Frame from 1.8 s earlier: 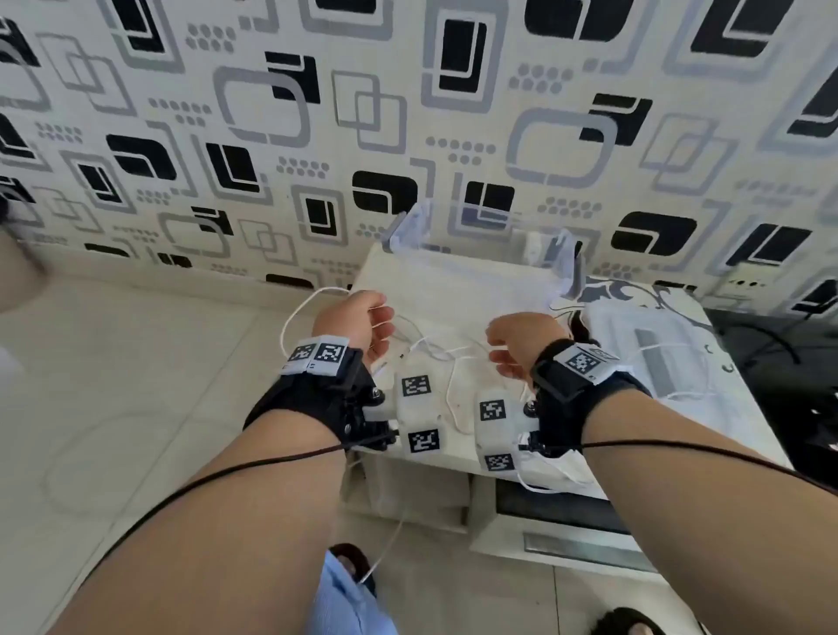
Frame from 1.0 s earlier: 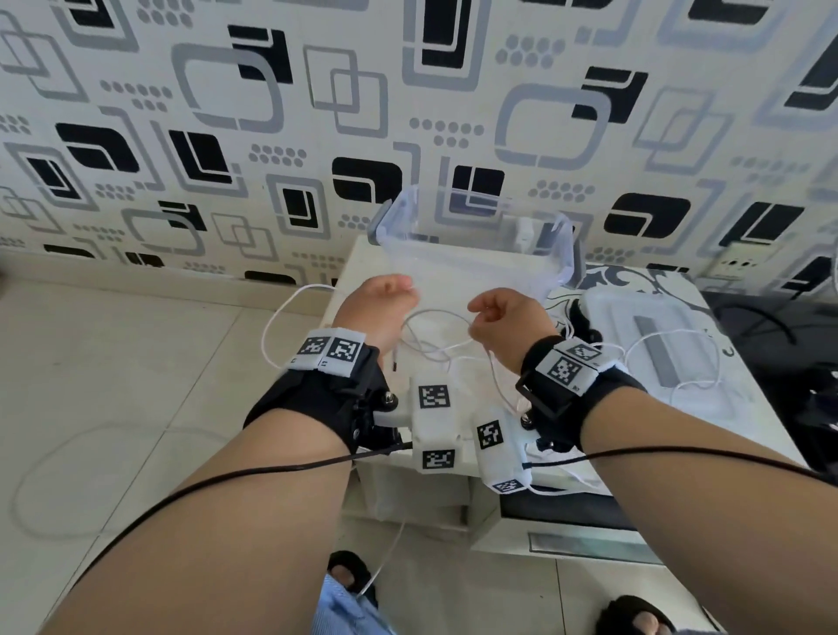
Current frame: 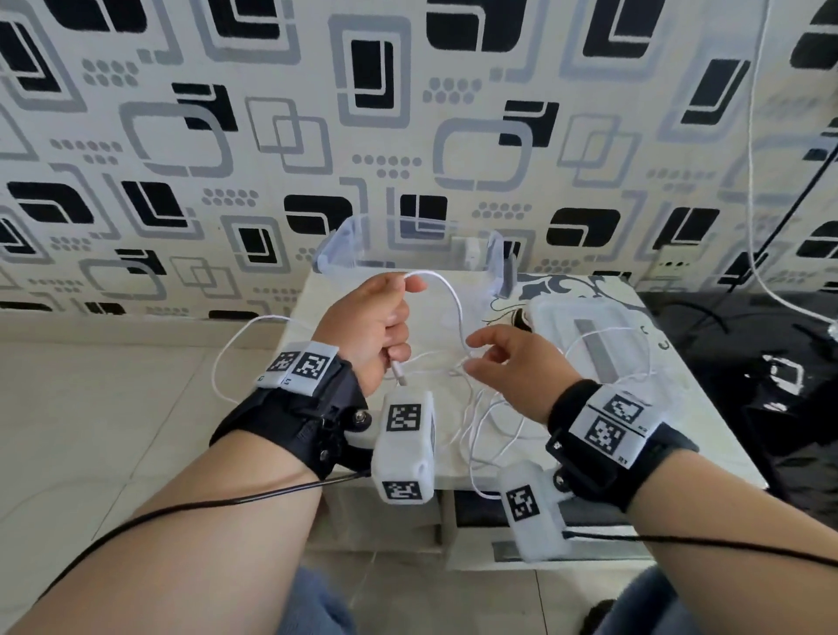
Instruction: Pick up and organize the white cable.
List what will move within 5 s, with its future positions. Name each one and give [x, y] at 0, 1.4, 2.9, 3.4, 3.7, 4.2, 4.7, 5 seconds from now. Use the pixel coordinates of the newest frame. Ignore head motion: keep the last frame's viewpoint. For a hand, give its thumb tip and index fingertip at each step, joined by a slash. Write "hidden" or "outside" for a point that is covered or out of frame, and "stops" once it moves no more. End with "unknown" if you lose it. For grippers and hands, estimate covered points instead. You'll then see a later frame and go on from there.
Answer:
long white USB cable: [458, 314] [469, 364] [489, 392] [489, 373] [491, 374] [481, 362] [497, 353] [499, 355]
left hand: [398, 278]/[418, 287] [421, 288]/[424, 293] [448, 325]/[459, 329] [471, 311]/[466, 319] [498, 344]/[488, 337] [494, 327]/[473, 310] [492, 330]/[493, 318] [500, 309]/[491, 336]
right hand: [462, 357]/[465, 345] [493, 388]/[474, 372] [531, 329]/[522, 319] [505, 327]/[495, 313] [486, 340]/[500, 307] [478, 344]/[479, 348] [474, 357]/[466, 356] [484, 341]/[474, 353]

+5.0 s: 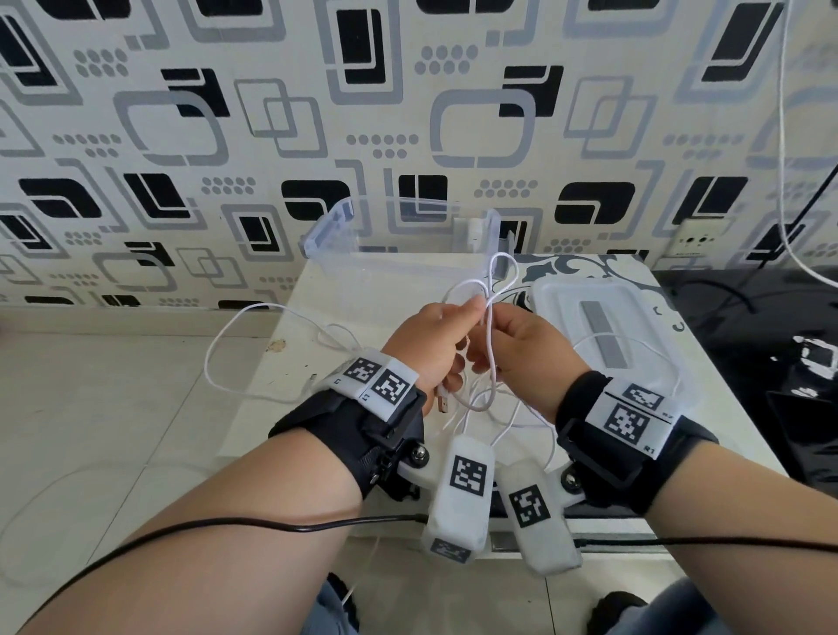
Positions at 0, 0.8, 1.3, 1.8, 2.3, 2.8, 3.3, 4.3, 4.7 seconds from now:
long white USB cable: [486, 340] [469, 349] [467, 348] [478, 347] [467, 344] [466, 362] [456, 344] [426, 339] [439, 349]
left hand: [485, 290]/[479, 320] [448, 314]/[466, 325] [441, 293]/[454, 306] [474, 302]/[480, 334] [469, 288]/[476, 330] [500, 302]/[485, 334] [458, 283]/[467, 303] [354, 212]/[359, 228] [369, 229]/[369, 242]
right hand: [470, 325]/[460, 338] [488, 318]/[492, 336] [522, 299]/[514, 308] [487, 319]/[485, 341] [469, 334]/[497, 350] [464, 346]/[480, 361] [477, 353]/[483, 355] [482, 374]/[487, 378] [465, 359]/[460, 355]

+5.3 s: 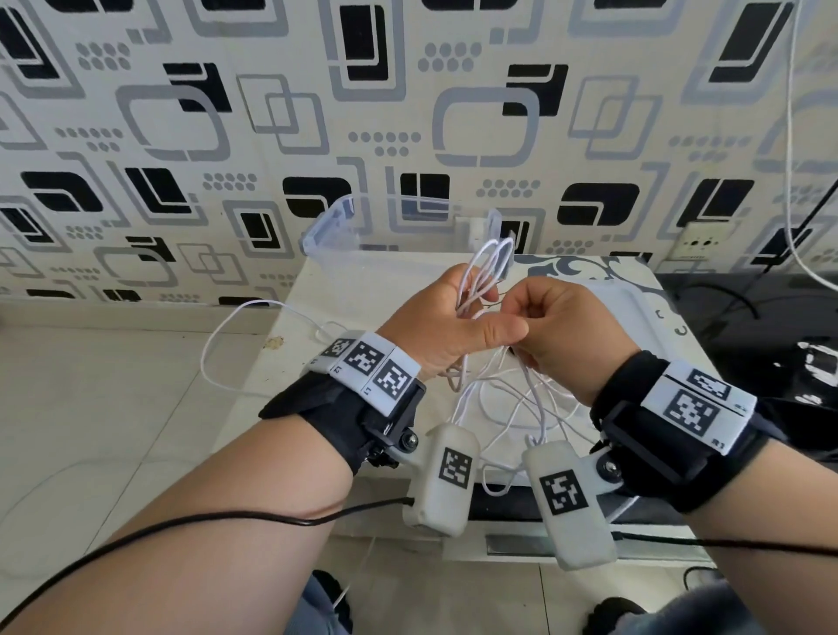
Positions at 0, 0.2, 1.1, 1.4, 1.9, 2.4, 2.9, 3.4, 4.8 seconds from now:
long white USB cable: [478, 347] [472, 347] [446, 345] [432, 345] [457, 350] [471, 356] [468, 353] [443, 352] [461, 357]
left hand: [531, 324]/[497, 299] [520, 339]/[496, 300] [446, 329]/[452, 298] [421, 321]/[427, 284] [483, 304]/[480, 318] [510, 362]/[493, 349] [492, 317]/[481, 346] [471, 294]/[457, 336] [515, 301]/[501, 341]
right hand: [483, 319]/[502, 325] [480, 320]/[504, 316] [491, 354]/[494, 349] [509, 302]/[509, 310] [504, 294]/[493, 298] [503, 296]/[521, 302] [493, 307]/[501, 320] [483, 327]/[498, 332] [466, 335]/[474, 334]

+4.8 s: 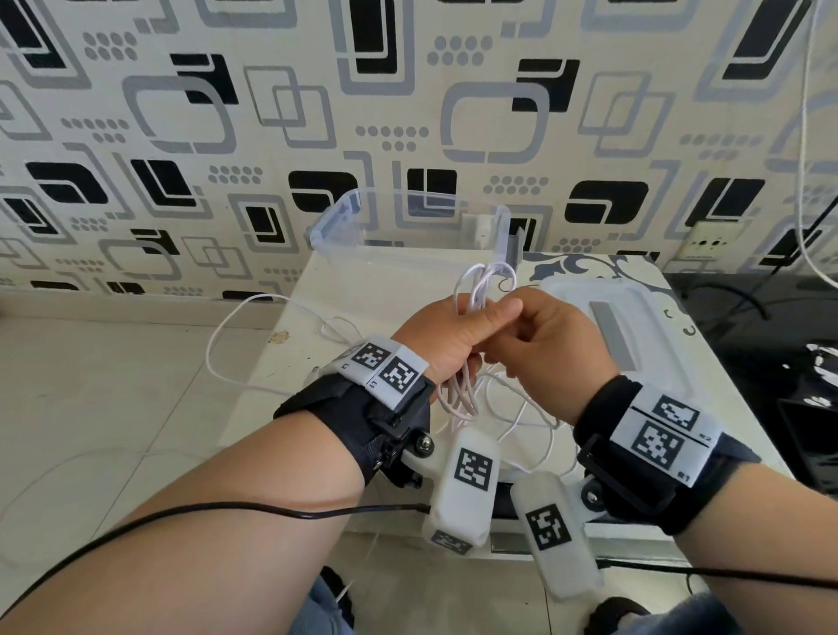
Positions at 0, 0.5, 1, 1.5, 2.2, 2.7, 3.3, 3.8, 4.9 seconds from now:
long white USB cable: [471, 354] [428, 323] [418, 314] [398, 309] [393, 318] [435, 340] [454, 342] [446, 335] [473, 351]
left hand: [528, 297]/[511, 338] [424, 252]/[434, 270] [397, 227]/[410, 248] [403, 240]/[383, 248] [407, 255]/[387, 259] [485, 286]/[445, 294] [496, 337]/[483, 304] [467, 317]/[468, 291] [514, 346]/[504, 336]
right hand: [477, 331]/[484, 330] [474, 329]/[485, 337] [465, 346]/[481, 368] [495, 355]/[491, 360] [506, 313]/[527, 332] [494, 303]/[508, 322] [484, 323]/[491, 329] [494, 349]/[492, 350] [511, 297]/[516, 297]

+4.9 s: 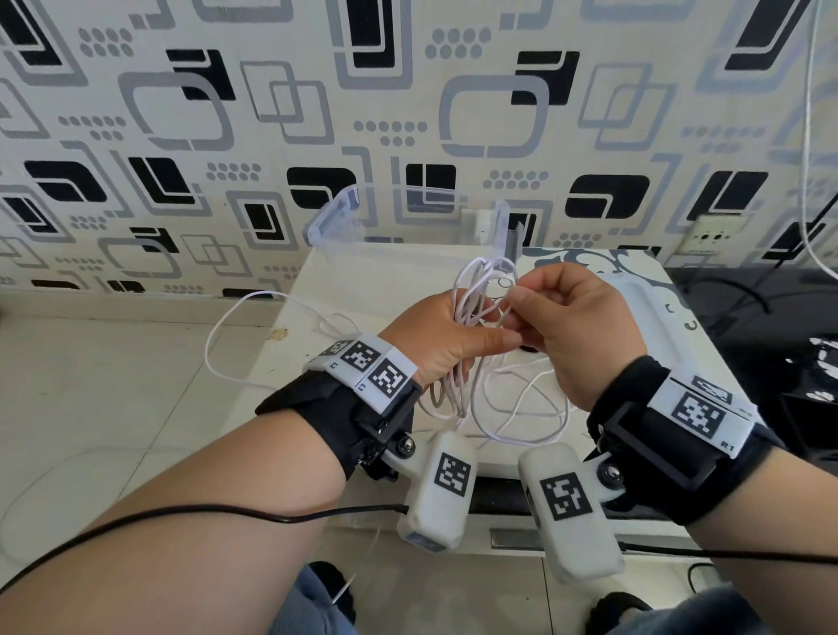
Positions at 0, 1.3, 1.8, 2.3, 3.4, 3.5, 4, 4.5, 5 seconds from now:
long white USB cable: [471, 347] [402, 304] [369, 298] [354, 302] [440, 323] [451, 323] [457, 333] [438, 321] [464, 333]
left hand: [512, 341]/[502, 332] [415, 238]/[391, 266] [365, 219]/[350, 249] [353, 224]/[338, 252] [484, 273]/[438, 302] [499, 290]/[454, 304] [484, 322]/[478, 314] [463, 298]/[462, 286] [494, 305]/[498, 297]
right hand: [510, 292]/[514, 291] [485, 355]/[493, 362] [504, 336]/[511, 349] [514, 315]/[512, 321] [509, 285]/[511, 304] [502, 284]/[502, 300] [491, 313]/[493, 313] [502, 307]/[503, 321] [512, 280]/[514, 290]

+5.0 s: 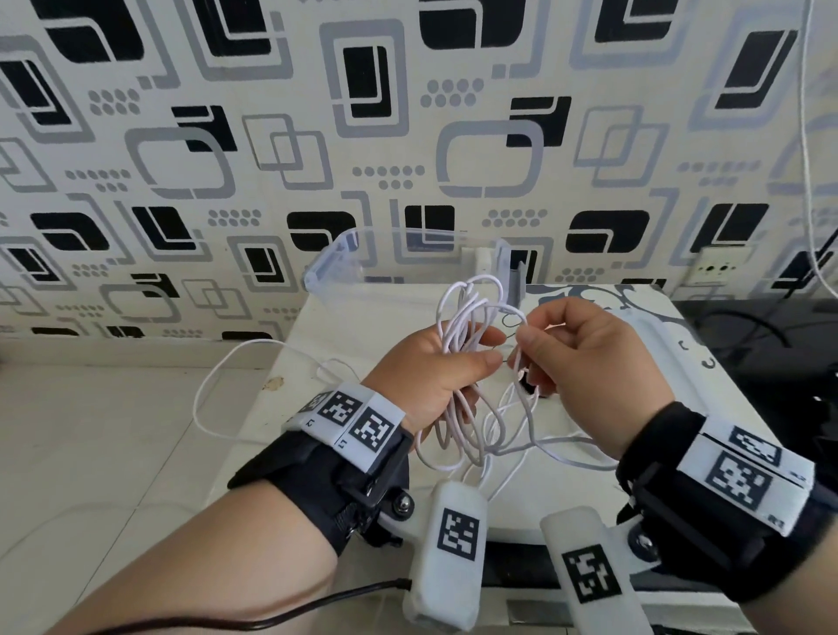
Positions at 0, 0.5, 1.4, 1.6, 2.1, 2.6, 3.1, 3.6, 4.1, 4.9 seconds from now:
long white USB cable: [469, 386] [485, 394] [424, 341] [427, 340] [379, 327] [409, 352] [472, 384] [452, 368] [459, 374] [480, 385]
left hand: [500, 356]/[504, 346] [531, 378]/[528, 377] [430, 296]/[426, 315] [434, 293]/[422, 316] [388, 249]/[377, 288] [460, 301]/[409, 327] [532, 405]/[479, 390] [472, 365]/[465, 359] [488, 364]/[492, 358] [530, 377]/[513, 380]
right hand: [518, 328]/[521, 339] [515, 323]/[521, 338] [493, 398]/[483, 368] [472, 427]/[456, 408] [530, 373]/[527, 382] [532, 344]/[540, 364] [546, 346]/[545, 359] [543, 325]/[539, 352] [528, 333]/[507, 350] [509, 335]/[518, 342]

